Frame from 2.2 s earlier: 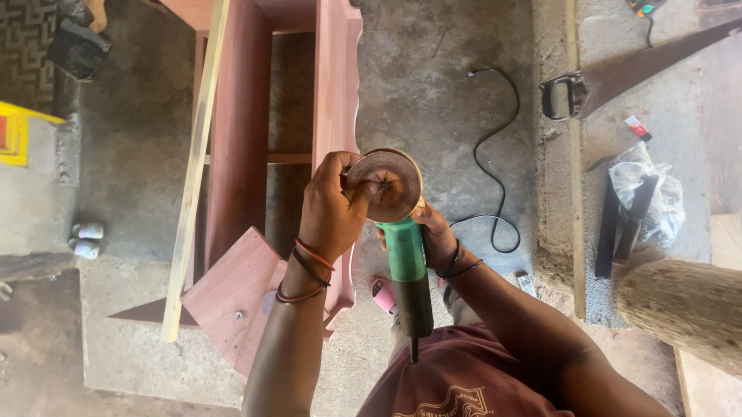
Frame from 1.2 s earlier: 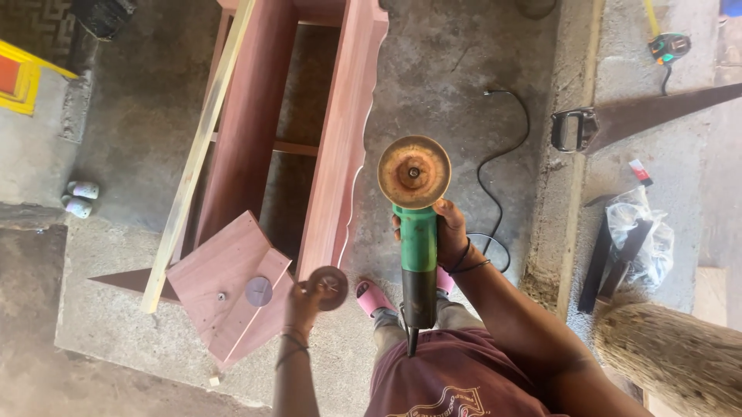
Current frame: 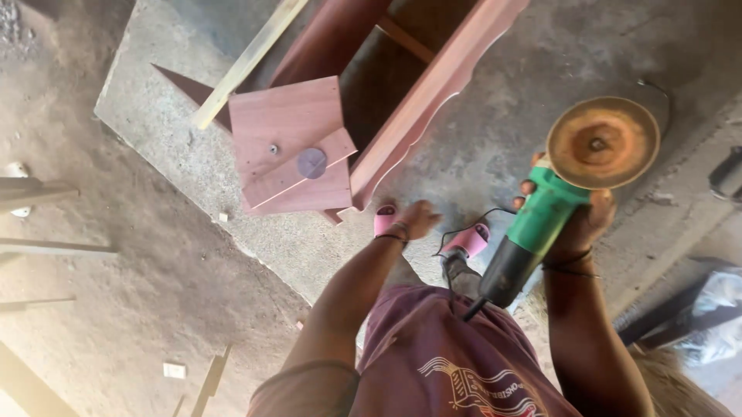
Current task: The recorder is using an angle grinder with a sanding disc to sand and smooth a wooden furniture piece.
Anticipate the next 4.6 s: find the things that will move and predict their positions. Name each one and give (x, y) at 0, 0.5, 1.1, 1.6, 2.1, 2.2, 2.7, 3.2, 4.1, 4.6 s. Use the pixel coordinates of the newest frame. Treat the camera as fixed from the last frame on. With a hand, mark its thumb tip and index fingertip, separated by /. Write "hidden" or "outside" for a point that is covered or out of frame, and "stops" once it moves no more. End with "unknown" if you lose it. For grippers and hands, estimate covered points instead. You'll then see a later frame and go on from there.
green angle grinder: (545, 214) (459, 211) (435, 218) (436, 220) (448, 223) (449, 223) (453, 227) (458, 228) (456, 242) (457, 249)
new dark red sanding disc: (312, 163) (312, 163) (319, 153) (464, 127) (505, 160) (509, 164) (522, 174) (533, 180) (521, 189) (519, 201)
left hand: (432, 223)/(441, 218) (330, 197)/(308, 177) (340, 174)/(310, 141) (471, 181)/(460, 110) (492, 199)/(486, 127) (491, 200)/(488, 129) (493, 203)/(493, 132) (492, 185)/(487, 136) (488, 188)/(490, 169) (483, 195)/(487, 181)
right hand: (611, 190)/(557, 151) (501, 186)/(477, 160) (475, 187)/(439, 178) (475, 186)/(445, 169) (488, 187)/(457, 171) (489, 185)/(458, 164) (494, 188)/(461, 154) (502, 192)/(462, 166) (501, 206)/(451, 184) (504, 221)/(451, 190)

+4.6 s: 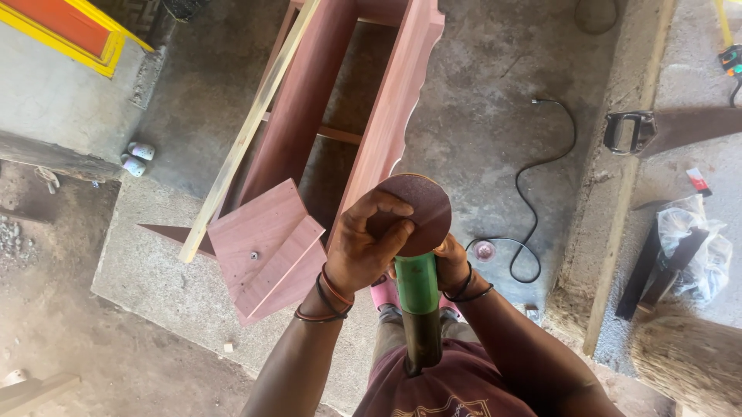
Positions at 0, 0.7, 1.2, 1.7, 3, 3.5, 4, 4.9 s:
green angle grinder: (416, 281) (404, 277) (416, 273) (419, 275) (428, 277) (432, 274) (439, 274) (442, 282)
new dark red sanding disc: (410, 214) (400, 211) (413, 214) (422, 218) (423, 223) (425, 219) (421, 227) (417, 236)
left hand: (408, 226)/(404, 214) (402, 219)/(398, 209) (415, 228)/(414, 217) (422, 230)/(424, 220) (416, 226)/(422, 223) (414, 226)/(422, 219) (409, 218)/(411, 181) (410, 229)/(411, 199)
right hand: (440, 242)/(394, 234) (418, 223)/(397, 203) (419, 223)/(405, 221) (426, 227)/(411, 224) (427, 227)/(415, 208) (433, 225)/(416, 210) (427, 225)/(416, 210) (425, 232)/(414, 217)

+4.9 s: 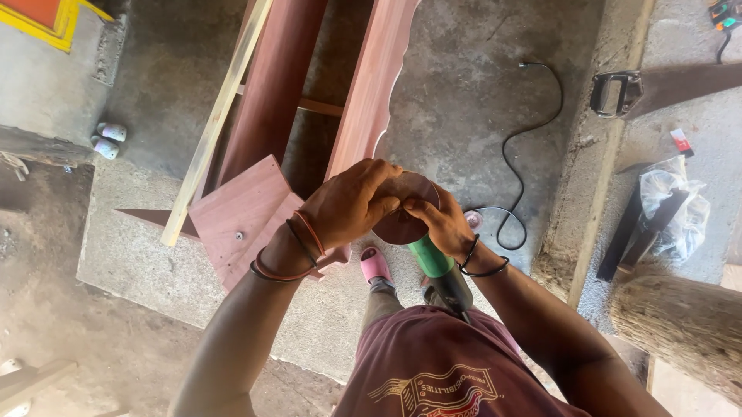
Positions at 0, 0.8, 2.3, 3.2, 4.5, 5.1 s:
green angle grinder: (430, 255) (435, 266) (438, 273) (436, 272) (413, 232) (410, 237)
new dark red sanding disc: (403, 208) (402, 226) (396, 234) (394, 234) (402, 175) (401, 183)
left hand: (395, 201)/(396, 169) (395, 221)/(403, 184) (388, 229)/(393, 196) (393, 229)/(389, 200) (434, 247)/(415, 236) (431, 252)/(408, 239)
right hand: (412, 205)/(401, 190) (406, 236)/(393, 209) (403, 244)/(390, 220) (403, 243)/(389, 224) (415, 198)/(412, 156) (407, 186)/(411, 181)

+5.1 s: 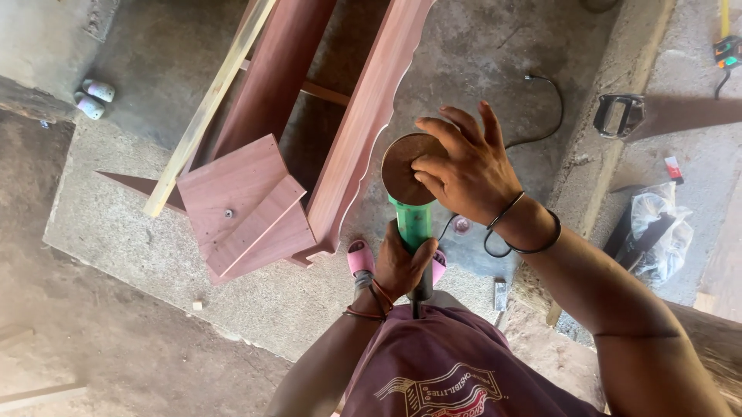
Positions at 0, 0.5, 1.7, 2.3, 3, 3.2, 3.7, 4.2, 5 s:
green angle grinder: (414, 226) (417, 227) (391, 225) (385, 216) (375, 216) (374, 212) (396, 210) (403, 211) (403, 211)
new dark red sanding disc: (415, 169) (416, 169) (378, 159) (388, 162) (376, 164) (368, 159) (389, 149) (398, 148) (399, 146)
metal lock nut: (228, 213) (228, 213) (228, 213) (228, 213) (264, 177) (333, 147) (385, 130) (398, 133) (400, 129)
left hand: (434, 242)/(411, 229) (436, 247)/(414, 231) (407, 240)/(381, 229) (267, 231)/(255, 225) (274, 170)/(268, 166) (336, 154)/(329, 128) (389, 142)/(383, 115) (399, 152)/(399, 117) (395, 134)/(371, 92)
right hand: (420, 172)/(425, 168) (419, 171)/(430, 174) (406, 184)/(362, 178) (400, 175)/(374, 173) (397, 176)/(365, 182) (395, 172)/(367, 175) (421, 166)/(387, 159) (430, 167)/(392, 158) (434, 164)/(388, 157)

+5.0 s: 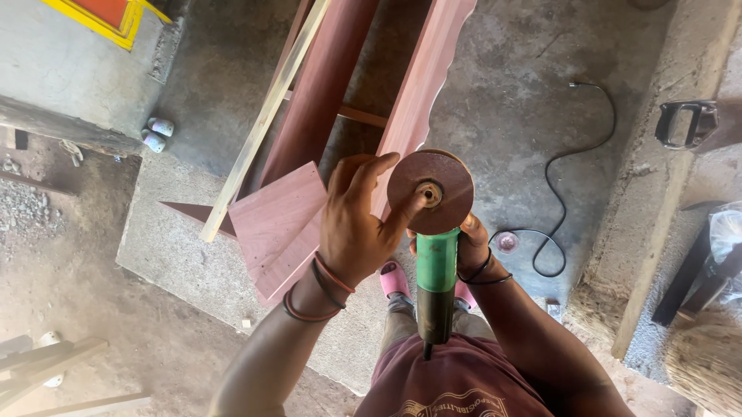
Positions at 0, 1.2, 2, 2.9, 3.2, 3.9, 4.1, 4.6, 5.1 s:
green angle grinder: (436, 263) (424, 268) (433, 295) (433, 283) (428, 277) (423, 287) (428, 286) (421, 293) (420, 294)
new dark red sanding disc: (430, 193) (411, 210) (413, 251) (432, 238) (421, 227) (421, 250) (421, 220) (422, 261) (402, 259)
metal lock nut: (429, 195) (411, 207) hidden hidden hidden hidden (413, 226) (411, 231) (410, 235)
left hand: (424, 197)/(398, 157) (396, 147)/(392, 156) (432, 278)/(415, 243) (469, 253)/(474, 186) (425, 155)/(427, 154) (455, 302)/(473, 222) (405, 228)/(416, 151) (461, 315)/(482, 208) (443, 237)/(420, 159)
right hand: (467, 215)/(419, 203) (448, 228)/(421, 190) (426, 270)/(419, 234) (454, 238)/(425, 200) (448, 237)/(436, 195) (447, 243)/(427, 204) (449, 245)/(428, 200) (445, 250)/(423, 201) (439, 252)/(419, 216)

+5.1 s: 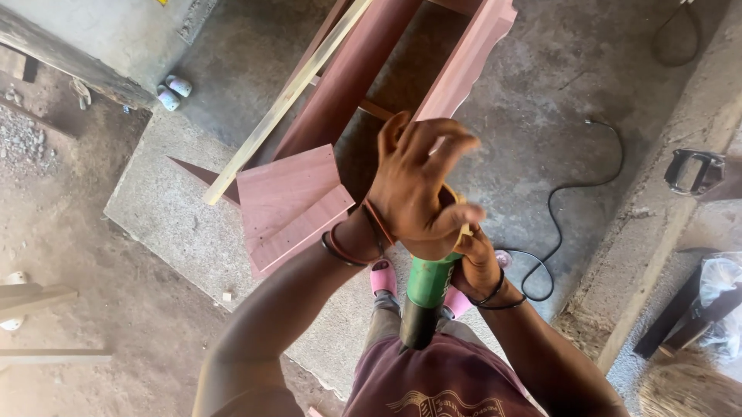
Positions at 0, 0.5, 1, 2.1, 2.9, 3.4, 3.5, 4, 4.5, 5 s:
green angle grinder: (429, 279) (432, 274) (432, 273) (437, 279) (444, 283) (441, 283) (442, 282) (439, 284) (439, 284) (433, 285)
new dark red sanding disc: (432, 226) (436, 218) (433, 217) (463, 218) (481, 216) (479, 215) (480, 213) (480, 209) stops
metal lock nut: (435, 215) (433, 218) hidden hidden (480, 216) (479, 217) (481, 217) (475, 208) stops
left hand: (479, 207)/(466, 138) (455, 184)/(450, 110) (467, 282)/(508, 160) (493, 221)/(474, 148) (502, 269)/(492, 156) (499, 254)/(505, 175) (501, 256)/(508, 171) (508, 264)/(522, 190) (497, 244)/(518, 193) (510, 279)/(484, 138)
right hand: (456, 240)/(439, 206) (456, 237)/(449, 198) (461, 237)/(452, 191) (486, 221)/(455, 184) (499, 223)/(477, 177) (492, 218)/(472, 175) (498, 215)/(474, 174) (498, 215)/(477, 171) (501, 211)/(468, 175) (532, 236)/(475, 166)

